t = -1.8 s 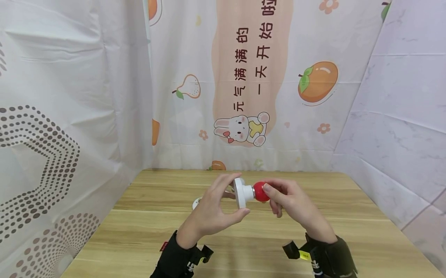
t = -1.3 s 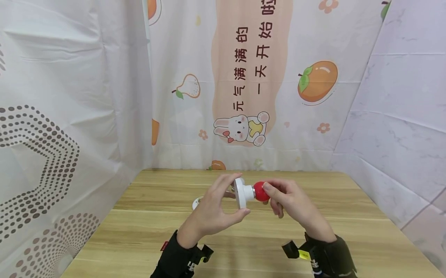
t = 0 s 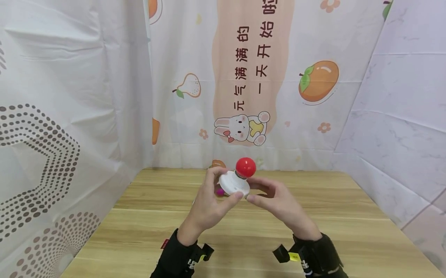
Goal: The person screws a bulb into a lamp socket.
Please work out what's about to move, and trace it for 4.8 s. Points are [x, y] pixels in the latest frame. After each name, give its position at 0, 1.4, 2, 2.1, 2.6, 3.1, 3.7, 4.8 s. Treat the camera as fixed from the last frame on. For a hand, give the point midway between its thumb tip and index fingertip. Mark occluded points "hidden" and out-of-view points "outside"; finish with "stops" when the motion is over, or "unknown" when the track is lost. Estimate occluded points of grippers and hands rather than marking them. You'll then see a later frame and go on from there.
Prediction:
red light bulb: [245, 168] [239, 177] [244, 188] [244, 189] [251, 198] [262, 210] [263, 219] [264, 220]
round white lamp socket: [235, 184] [238, 191] [243, 200] [243, 201] [249, 210] [261, 221] [263, 231] [262, 232]
left hand: [239, 184] [246, 192] [251, 203] [251, 204] [258, 215] [267, 228] [266, 237] [262, 232]
right hand: [249, 190] [247, 193] [249, 204] [250, 205] [257, 215] [268, 229] [272, 239] [268, 239]

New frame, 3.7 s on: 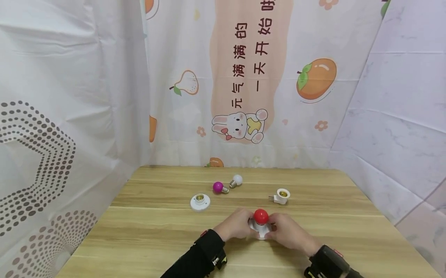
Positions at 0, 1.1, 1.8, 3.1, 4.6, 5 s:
red light bulb: [261, 217] [261, 218] [263, 218] [296, 213] [305, 208] [305, 208]
round white lamp socket: [260, 229] [259, 230] [262, 229] [294, 223] [308, 220] [308, 220]
round white lamp socket: [200, 202] [200, 202] [205, 200] [202, 201] [212, 197] [226, 196]
left hand: [263, 234] [259, 230] [212, 196] [205, 205] [215, 202] [230, 200]
right hand: [269, 236] [265, 236] [268, 236] [302, 233] [320, 214] [293, 211]

